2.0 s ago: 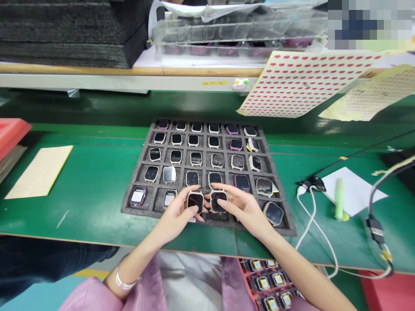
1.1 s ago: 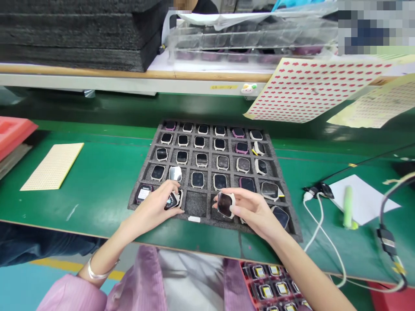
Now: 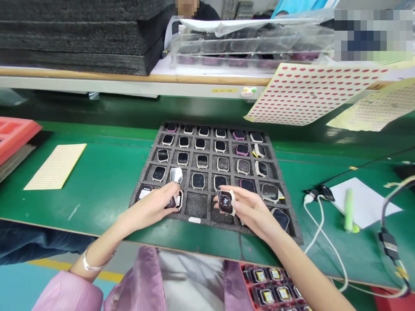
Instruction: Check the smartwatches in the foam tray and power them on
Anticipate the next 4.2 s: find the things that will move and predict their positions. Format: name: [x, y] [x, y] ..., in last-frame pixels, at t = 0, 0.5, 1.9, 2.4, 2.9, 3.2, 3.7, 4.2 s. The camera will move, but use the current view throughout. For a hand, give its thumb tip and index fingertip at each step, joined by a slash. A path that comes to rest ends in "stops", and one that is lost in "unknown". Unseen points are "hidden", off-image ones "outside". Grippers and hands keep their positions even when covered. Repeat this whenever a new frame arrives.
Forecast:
silver smartwatch: [172, 200] [167, 196] [200, 206] [200, 206] [199, 205] [198, 205] [201, 203] [201, 202]
left hand: [176, 206]/[179, 199] [181, 202]/[175, 193] [208, 212]/[210, 196] [208, 212]/[210, 195] [207, 212]/[210, 195] [207, 211]/[209, 194] [203, 204]/[204, 187] [203, 203]/[206, 188]
right hand: [232, 200]/[221, 186] [229, 197]/[219, 183] [224, 210]/[217, 192] [225, 211]/[216, 193] [225, 213]/[217, 194] [226, 212]/[218, 194] [228, 201]/[219, 182] [226, 200]/[219, 182]

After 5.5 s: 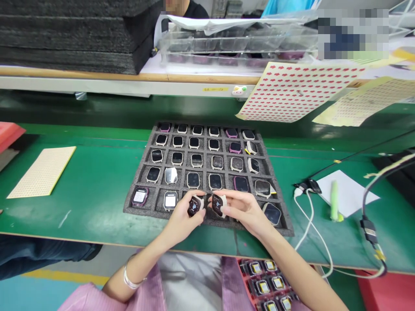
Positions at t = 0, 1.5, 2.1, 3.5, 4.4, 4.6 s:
left hand: [204, 211]/[205, 195] [203, 212]/[203, 198] [203, 210]/[201, 195] [198, 206]/[198, 186] [204, 205]/[200, 187] [207, 215]/[201, 191]
right hand: [221, 209]/[214, 192] [221, 211]/[214, 195] [222, 209]/[214, 194] [216, 215]/[212, 184] [267, 210]/[266, 205] [263, 210]/[264, 206]

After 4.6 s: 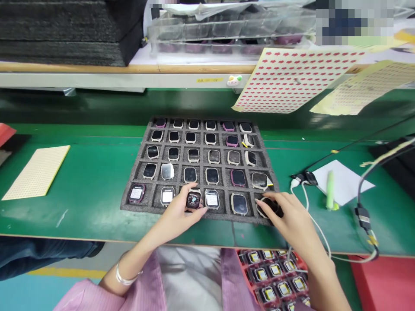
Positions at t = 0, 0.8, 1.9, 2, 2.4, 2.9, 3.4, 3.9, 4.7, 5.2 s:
large silver smartwatch: [269, 207] [250, 197] [230, 192] [229, 194] [228, 194] [227, 194] [228, 195] [229, 194] [227, 193] [223, 192]
left hand: [204, 209]/[198, 186] [205, 204]/[200, 184] [202, 203]/[198, 186] [201, 204]/[199, 188] [200, 205]/[199, 190] [201, 204]/[198, 191] [199, 204]/[197, 189] [199, 204]/[196, 189] [195, 200]/[197, 183] [203, 207]/[200, 189]
right hand: [260, 202]/[262, 197] [238, 190]/[238, 192] [234, 194]/[223, 177] [233, 195]/[223, 178] [232, 196]/[221, 180] [229, 196]/[218, 181] [229, 196]/[218, 180] [231, 196]/[220, 181] [227, 193]/[220, 177] [227, 197]/[219, 177]

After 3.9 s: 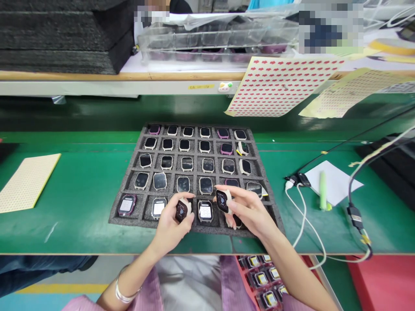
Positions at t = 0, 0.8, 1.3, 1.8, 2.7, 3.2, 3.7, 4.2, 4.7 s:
silver smartwatch: [182, 210] [190, 206] [188, 208] [186, 209] [185, 214] [187, 210] [190, 207] [192, 203] [193, 200]
large silver smartwatch: [224, 200] [221, 200] [217, 199] [218, 204] [260, 218] [276, 200] [256, 206] [246, 202] [227, 195]
right hand: [226, 201]/[215, 186] [223, 198]/[215, 181] [223, 202]/[213, 183] [221, 206]/[210, 187] [238, 217]/[219, 190] [251, 208]/[229, 191] [241, 206]/[228, 186] [237, 205]/[225, 186] [226, 201]/[218, 180]

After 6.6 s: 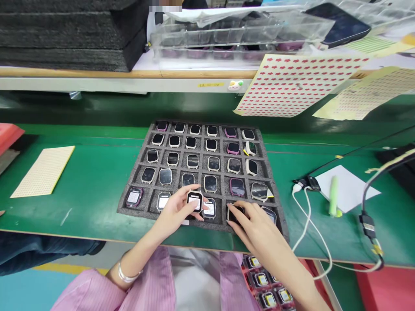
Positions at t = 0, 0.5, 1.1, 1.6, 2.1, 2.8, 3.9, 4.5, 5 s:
silver smartwatch: [195, 201] [182, 203] [182, 203] [182, 203] hidden hidden hidden hidden hidden
large silver smartwatch: [235, 214] [248, 217] [232, 201] [224, 197] [223, 200] [224, 202] [225, 203] [222, 205] [222, 206]
silver smartwatch: [148, 175] [148, 175] [148, 173] [176, 192] [183, 197] [182, 200] [179, 202] [182, 200] [189, 203]
left hand: [200, 203]/[199, 185] [182, 206]/[177, 180] [153, 170]/[154, 170] [186, 193]/[187, 177] [191, 199]/[190, 177] [191, 202]/[191, 184] [189, 204]/[189, 187] [192, 203]/[190, 185] [189, 204]/[193, 188]
right hand: [234, 219]/[228, 206] [236, 216]/[234, 207] [235, 201]/[227, 183] [228, 197]/[218, 180] [228, 201]/[219, 184] [228, 203]/[219, 186] [229, 206]/[219, 188] [227, 205]/[216, 186] [226, 204]/[215, 185]

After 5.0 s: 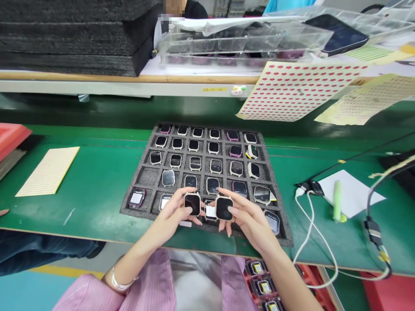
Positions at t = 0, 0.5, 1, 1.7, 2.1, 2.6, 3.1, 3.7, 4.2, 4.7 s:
left hand: [192, 206]/[196, 190] [200, 214]/[199, 199] [199, 216]/[200, 199] [199, 216]/[201, 199] [200, 216]/[200, 198] [199, 212]/[198, 196] [200, 213]/[198, 196] [196, 206]/[197, 190] [203, 213]/[199, 193] [202, 218]/[202, 203]
right hand: [229, 206]/[218, 187] [229, 214]/[219, 197] [230, 216]/[223, 196] [232, 214]/[222, 195] [232, 215]/[222, 195] [230, 214]/[221, 194] [235, 215]/[224, 195] [230, 206]/[220, 187] [229, 207]/[221, 186] [234, 220]/[226, 200]

